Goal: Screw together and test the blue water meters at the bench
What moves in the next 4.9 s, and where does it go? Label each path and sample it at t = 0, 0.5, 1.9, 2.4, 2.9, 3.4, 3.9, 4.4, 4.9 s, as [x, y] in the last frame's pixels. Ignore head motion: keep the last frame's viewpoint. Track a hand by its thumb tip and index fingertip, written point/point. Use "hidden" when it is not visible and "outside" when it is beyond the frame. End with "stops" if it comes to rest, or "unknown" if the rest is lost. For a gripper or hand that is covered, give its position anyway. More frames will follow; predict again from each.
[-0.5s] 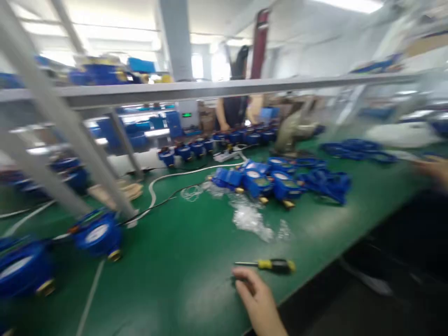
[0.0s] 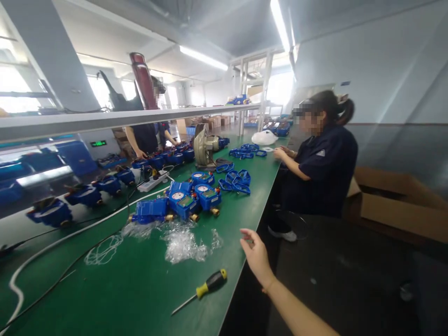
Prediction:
bunch of blue plastic covers: [236, 182] [236, 182] [242, 207] [235, 220] [238, 218] [234, 212] [201, 242] [144, 292] hidden
right hand: [241, 237]/[240, 230] [240, 189]/[250, 178] [245, 198]/[249, 191] [240, 212]/[243, 212] [241, 215]/[241, 215] [232, 213]/[235, 212] unknown

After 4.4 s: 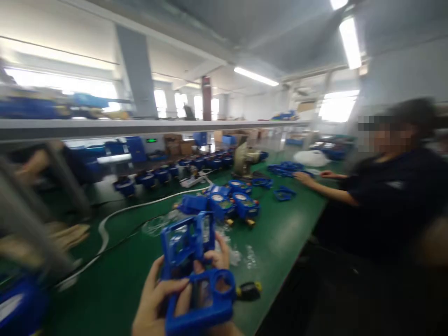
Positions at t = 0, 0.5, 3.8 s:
blue water meter: [244, 206] hidden [276, 219]
bunch of blue plastic covers: [196, 269] outside hidden
left hand: [179, 291]/[177, 292] outside unknown
right hand: [199, 260]/[201, 260] outside [287, 221]/[281, 222]

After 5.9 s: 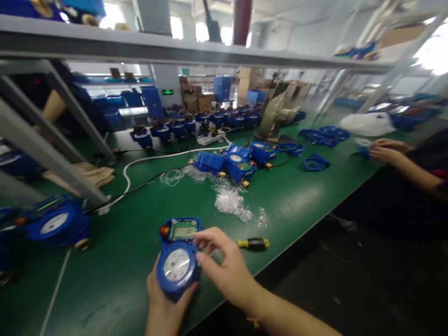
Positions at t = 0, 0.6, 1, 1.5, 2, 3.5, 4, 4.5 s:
blue water meter: [178, 259] [183, 249] [184, 248] [183, 248] [183, 249] [183, 241] stops
yellow and black screwdriver: [246, 244] [246, 244] [246, 244] [246, 244] [246, 244] [234, 281] [227, 291] [219, 289]
left hand: [189, 271]/[159, 256] [190, 287]/[161, 262] [173, 251]/[165, 240] [171, 260]/[165, 250] [168, 270]/[160, 256] [177, 270]/[177, 252] [176, 264]/[175, 250] [181, 262]/[178, 244]
right hand: [190, 260]/[184, 242] [194, 258]/[198, 227] [192, 261]/[197, 229] [192, 263]/[197, 231] [190, 264]/[199, 232] [239, 290]/[233, 279] [230, 295]/[226, 286] [228, 291]/[221, 287]

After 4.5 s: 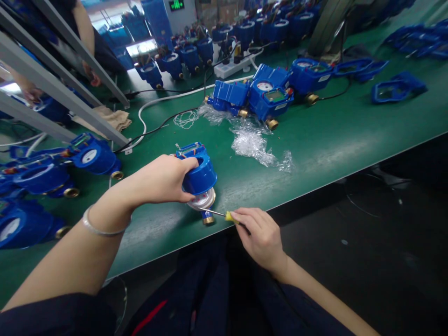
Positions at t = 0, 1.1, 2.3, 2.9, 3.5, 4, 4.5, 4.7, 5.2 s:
blue water meter: [197, 175] [201, 176] [204, 175] [191, 176] [189, 176] [196, 177] [196, 185] [200, 187] [199, 191]
yellow and black screwdriver: [231, 217] [249, 221] [259, 188] stops
left hand: [194, 192]/[191, 177] [199, 192]/[195, 176] [203, 191]/[202, 174] [204, 204]/[190, 200] [181, 200]/[186, 199] [202, 180]/[192, 176] [199, 196]/[190, 189] [201, 212]/[197, 201] [212, 220]/[180, 193]
right hand: [239, 219]/[233, 216] [255, 223]/[250, 219] [222, 194]/[223, 181] [199, 191]/[197, 195] [193, 193]/[192, 197] [203, 183]/[203, 190] [262, 139]/[258, 138] [264, 155]/[256, 154] [213, 190]/[221, 167]

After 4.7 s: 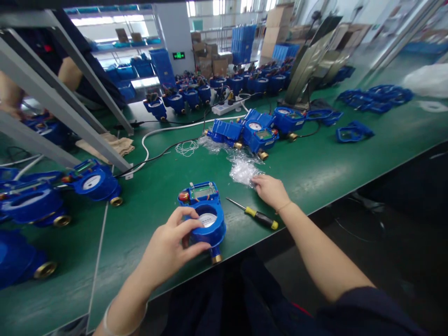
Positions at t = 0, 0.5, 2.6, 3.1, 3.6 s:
blue water meter: [258, 135] [258, 135] hidden [269, 136] [222, 195]
left hand: [206, 240]/[203, 229] [214, 248]/[184, 220] unknown
right hand: [258, 182]/[251, 180] [217, 217]/[221, 193] unknown

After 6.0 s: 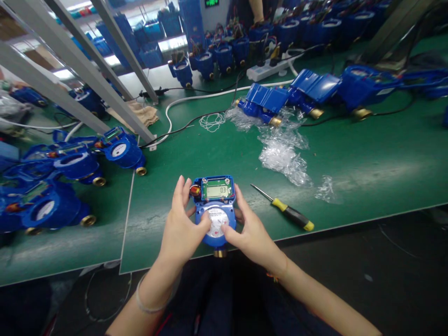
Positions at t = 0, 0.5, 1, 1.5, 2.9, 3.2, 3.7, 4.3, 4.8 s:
blue water meter: [216, 211] [216, 211] [215, 211] [214, 211] [219, 189] stops
yellow and black screwdriver: [284, 208] [284, 208] [284, 208] [277, 203] [254, 232] [249, 234] [254, 235] [268, 238] [261, 227]
left hand: [209, 214]/[184, 176] [210, 212]/[185, 179] [185, 224]/[183, 207] [216, 250]/[221, 228] [211, 205]/[210, 192] [210, 206]/[210, 192] [212, 206]/[211, 193] [212, 206]/[210, 193] [214, 205]/[213, 192]

